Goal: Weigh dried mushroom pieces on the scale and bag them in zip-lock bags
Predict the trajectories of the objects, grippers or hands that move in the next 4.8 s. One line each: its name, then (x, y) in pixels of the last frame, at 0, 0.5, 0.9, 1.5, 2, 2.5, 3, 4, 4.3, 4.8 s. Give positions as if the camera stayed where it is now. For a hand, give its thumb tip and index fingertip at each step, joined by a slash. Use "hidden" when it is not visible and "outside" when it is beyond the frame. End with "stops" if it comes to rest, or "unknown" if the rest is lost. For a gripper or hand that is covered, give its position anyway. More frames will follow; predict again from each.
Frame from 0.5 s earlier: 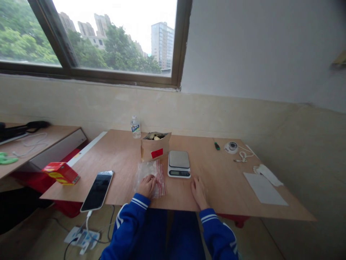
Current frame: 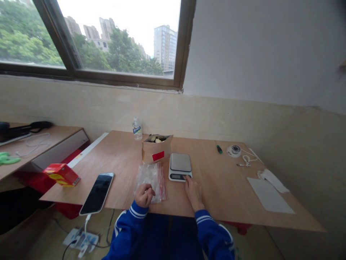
brown paper pouch with red label: (157, 149) (157, 149) (157, 149) (157, 149) (157, 149) (157, 149) (157, 149) (163, 152) (164, 152) (167, 151)
long tan dried mushroom piece: hidden hidden hidden hidden hidden hidden hidden hidden (165, 145) (185, 158)
left hand: (151, 190)/(154, 194) (153, 192)/(153, 200) (154, 186)/(157, 196) (158, 139)/(157, 135) (161, 138)/(157, 139) (163, 143)/(163, 144) unknown
right hand: (188, 181)/(184, 178) (203, 178)/(198, 176) (213, 181)/(209, 180) stops

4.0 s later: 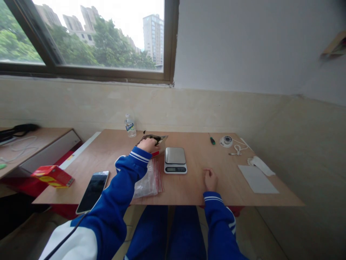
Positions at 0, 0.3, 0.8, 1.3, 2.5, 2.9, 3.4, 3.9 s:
long tan dried mushroom piece: hidden (157, 140) (177, 151) (175, 155) (172, 152) stops
pale round dried mushroom piece: hidden hidden hidden hidden hidden hidden (154, 130) (177, 156)
left hand: (160, 147)/(156, 146) (160, 147)/(157, 141) (173, 151)/(176, 147) (176, 153)/(178, 151) (155, 138)/(153, 138) (155, 142)/(158, 141) (154, 125)/(153, 128) (180, 158)/(177, 154)

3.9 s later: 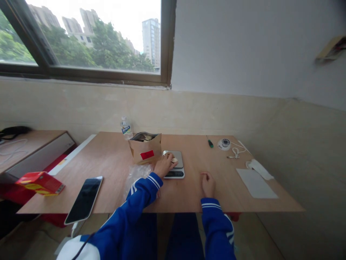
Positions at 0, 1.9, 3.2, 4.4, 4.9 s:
small brown dried mushroom piece: hidden hidden hidden (178, 176) (186, 170)
right hand: (205, 174)/(200, 174) (204, 175)/(200, 174) (204, 174)/(200, 174) (196, 177)/(194, 173) (186, 174)/(187, 171)

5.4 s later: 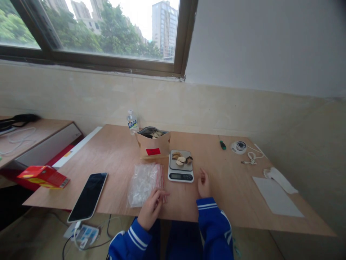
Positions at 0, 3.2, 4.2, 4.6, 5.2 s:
brown paper pouch with red label: (153, 144) hidden (155, 155) (153, 155) (151, 154)
dark dried mushroom piece: hidden hidden (151, 185) (149, 186) (192, 166)
right hand: (199, 175)/(200, 168) (201, 181)/(198, 179) (200, 181)/(196, 180) (150, 191)/(146, 181) (194, 169)/(192, 163)

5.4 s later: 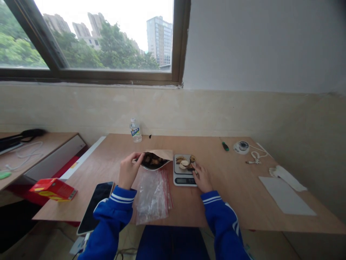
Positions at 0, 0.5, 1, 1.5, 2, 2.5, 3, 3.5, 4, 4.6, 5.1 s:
single clear zip-lock bag: hidden hidden hidden hidden hidden (157, 195) (161, 198) (170, 198) (169, 194) (173, 194) (171, 192)
brown paper pouch with red label: (156, 159) (152, 153) stops
dark dried mushroom piece: (190, 167) (191, 166) (191, 166) (191, 166) (191, 166) (191, 166) (191, 166) (191, 166) (191, 166) (194, 168) (171, 197)
left hand: (144, 154)/(143, 156) (137, 140)/(138, 140) (134, 151)/(135, 146) (148, 179)/(147, 177) (163, 191)/(161, 194) (160, 194)/(160, 197) (168, 192)/(168, 198) (173, 193)/(174, 201) (165, 187)/(167, 195) (171, 184)/(172, 189) (166, 183)/(166, 191)
right hand: (195, 171)/(192, 164) (195, 159)/(192, 156) (201, 191)/(199, 183) (204, 199)/(198, 196) (183, 206)/(176, 199) (170, 211)/(166, 204) (174, 199)/(169, 209) (176, 203)/(172, 212) (194, 173)/(193, 165) (197, 172)/(195, 171) (184, 169)/(184, 163)

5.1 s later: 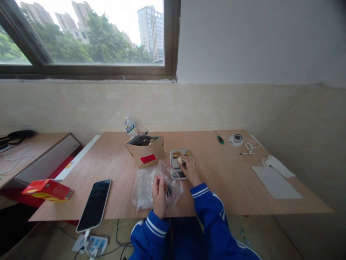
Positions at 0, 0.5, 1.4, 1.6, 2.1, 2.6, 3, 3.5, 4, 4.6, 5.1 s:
long tan dried mushroom piece: (176, 155) (176, 155) (176, 155) (176, 155) (176, 155) (177, 156) (187, 158) (171, 173) (171, 173) (169, 163) (175, 181)
pale round dried mushroom piece: (181, 161) (174, 168) (194, 195) (193, 194) (174, 174) (164, 179) (170, 177) hidden hidden hidden hidden
dark dried mushroom piece: (169, 191) (168, 191) (172, 190) (172, 190) (177, 194) (173, 193) (177, 192) (175, 195) (177, 196) (176, 194) (172, 196)
right hand: (181, 164)/(181, 157) (186, 161)/(184, 154) (191, 171)/(188, 164) (190, 197)/(188, 188) (185, 166)/(182, 157) (180, 159)/(177, 153) (193, 153)/(189, 154) (185, 173)/(183, 166) (184, 162)/(181, 160) (172, 165)/(171, 158) (173, 182)/(173, 174)

